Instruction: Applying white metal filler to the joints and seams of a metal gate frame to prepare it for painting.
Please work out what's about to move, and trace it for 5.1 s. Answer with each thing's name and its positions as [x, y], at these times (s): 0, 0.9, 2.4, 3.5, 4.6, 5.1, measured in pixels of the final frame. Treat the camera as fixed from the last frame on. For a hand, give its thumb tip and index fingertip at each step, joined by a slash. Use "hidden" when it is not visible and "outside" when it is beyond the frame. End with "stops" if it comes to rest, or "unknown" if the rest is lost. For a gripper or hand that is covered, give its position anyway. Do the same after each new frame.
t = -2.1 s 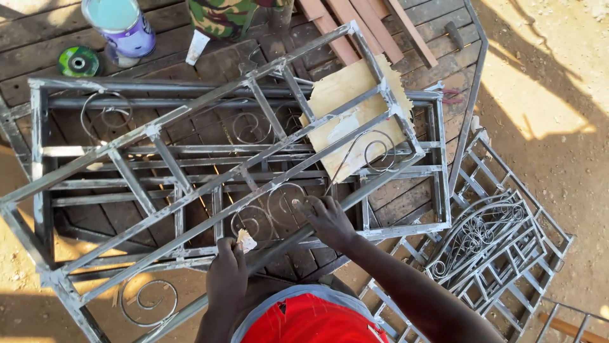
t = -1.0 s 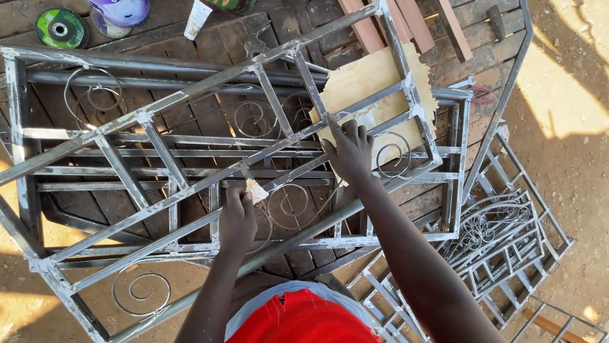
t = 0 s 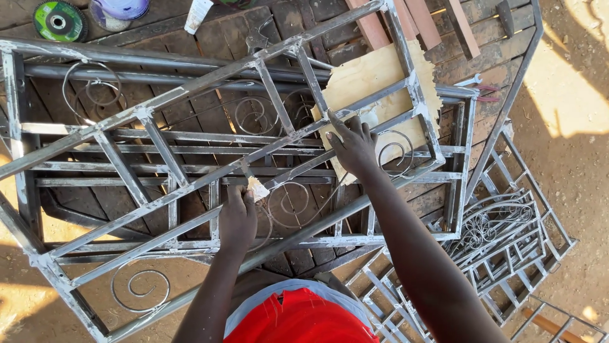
small filler spreader scrap: [257, 189] [254, 196] [51, 339] outside outside outside
left hand: [249, 192]/[247, 193] [244, 199]/[243, 197] outside outside outside outside
right hand: [328, 135]/[330, 113] [321, 152]/[321, 124] [56, 294]/[29, 279] [47, 277]/[29, 266] [47, 311]/[48, 303] outside

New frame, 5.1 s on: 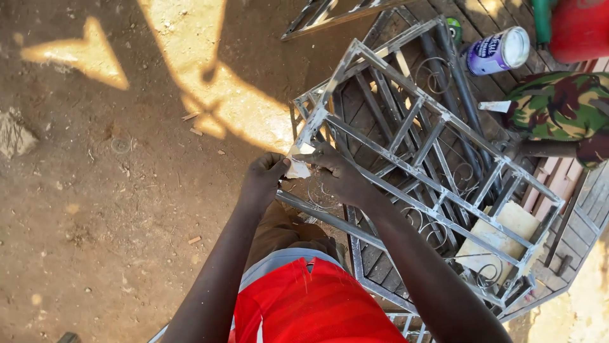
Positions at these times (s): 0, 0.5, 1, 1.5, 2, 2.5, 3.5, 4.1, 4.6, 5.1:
small filler spreader scrap: [298, 167] [326, 169] [341, 151] [386, 148] [336, 133] [295, 142] [292, 142] [293, 141] [297, 130] [365, 187]
left hand: [286, 160]/[288, 164] [320, 162]/[320, 167] [330, 146]/[330, 152] [376, 141]/[375, 147] [325, 131]/[323, 135] [285, 142]/[286, 146] [283, 140]/[284, 145] [285, 139]/[285, 144] [289, 126]/[288, 133] [362, 180]/[353, 186]
right hand: [320, 168]/[298, 156] [354, 180]/[329, 168] [382, 191]/[361, 185] [411, 178]/[395, 157] [385, 165]/[379, 140] [354, 74]/[365, 44] [357, 68]/[368, 42] [360, 70]/[371, 37] [343, 117]/[346, 126] [382, 253]/[388, 234]

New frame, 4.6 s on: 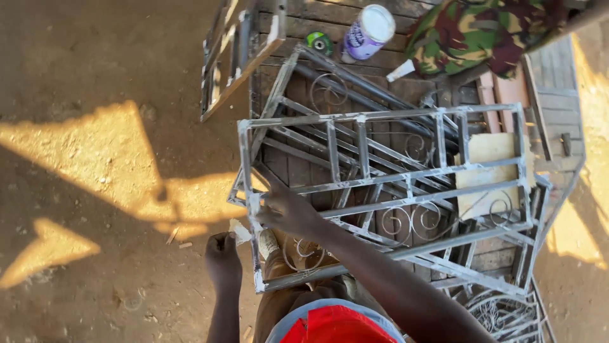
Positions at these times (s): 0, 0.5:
small filler spreader scrap: [240, 232] [328, 238]
left hand: [230, 235]/[234, 241] [321, 236]/[318, 244]
right hand: [258, 217]/[268, 219] [390, 267]/[384, 247]

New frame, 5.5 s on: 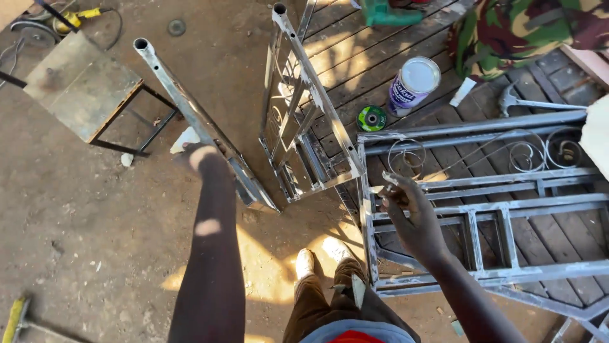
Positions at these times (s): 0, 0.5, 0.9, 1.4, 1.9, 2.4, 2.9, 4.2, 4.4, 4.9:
metal gate frame with scrolls: [207, 133] [267, 116] [281, 115] [302, 147] [302, 147] hidden hidden hidden hidden hidden
small filler spreader scrap: [186, 140] [258, 112] [294, 130] [488, 337] outside outside outside outside outside outside
plywood mixing board: [599, 133] [599, 133] [599, 133] [599, 133] [599, 133] [599, 133] [599, 133] outside outside [608, 126]
left hand: [216, 164]/[203, 149] [267, 123]/[271, 124] [293, 141]/[296, 142] [479, 339]/outside outside outside outside outside outside outside
right hand: [391, 200]/[391, 176] [347, 264]/[343, 254] [387, 306]/[391, 291] outside/[473, 341] outside outside outside outside outside outside

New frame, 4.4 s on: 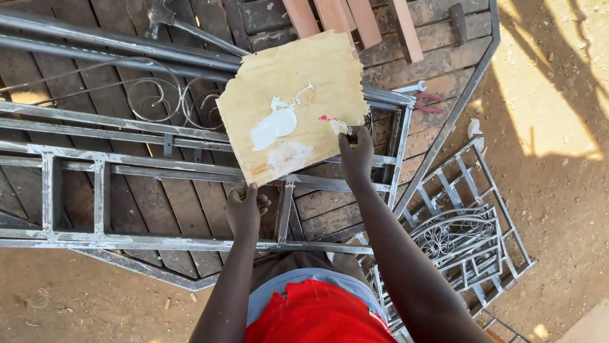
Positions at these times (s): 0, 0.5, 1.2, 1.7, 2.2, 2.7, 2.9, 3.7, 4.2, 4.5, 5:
small filler spreader scrap: [339, 127] [331, 121] [330, 121] [310, 135] [305, 135] [312, 146] [318, 159] [314, 196] [325, 174] [315, 177] [318, 189]
plywood mixing board: [293, 106] [291, 105] [291, 104] [291, 102] [286, 103] [291, 117] [292, 135] [303, 162] stops
left hand: [253, 185]/[254, 191] [254, 186]/[255, 190] [254, 184]/[255, 190] [251, 180]/[242, 185] [241, 177]/[239, 181] [274, 176]/[267, 174] [279, 193]/[269, 187] [303, 222]/[280, 212] [304, 223]/[286, 209] [305, 223]/[288, 210] [306, 221]/[293, 212]
right hand: [344, 134]/[348, 136] [339, 127]/[342, 131] [336, 129]/[341, 131] [317, 140]/[321, 140] [305, 141]/[305, 137] [319, 152]/[323, 154] [324, 166]/[327, 166] [323, 198]/[325, 201] [331, 178]/[333, 169] [321, 182]/[323, 173] [324, 195]/[325, 196]

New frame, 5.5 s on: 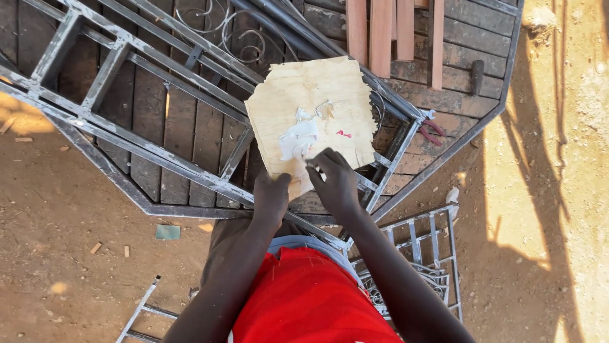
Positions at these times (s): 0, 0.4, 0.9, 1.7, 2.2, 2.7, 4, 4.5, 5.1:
small filler spreader scrap: [306, 162] [310, 164] [312, 165] [325, 144] [308, 143] [303, 165] [323, 155] [327, 150] [306, 161]
right hand: [311, 165]/[313, 165] [313, 164]/[314, 164] [315, 167]/[319, 165] [330, 149]/[333, 145] [311, 152]/[313, 146] [307, 169]/[308, 169] [325, 165]/[331, 170] [328, 156]/[331, 152] [306, 164]/[307, 154]

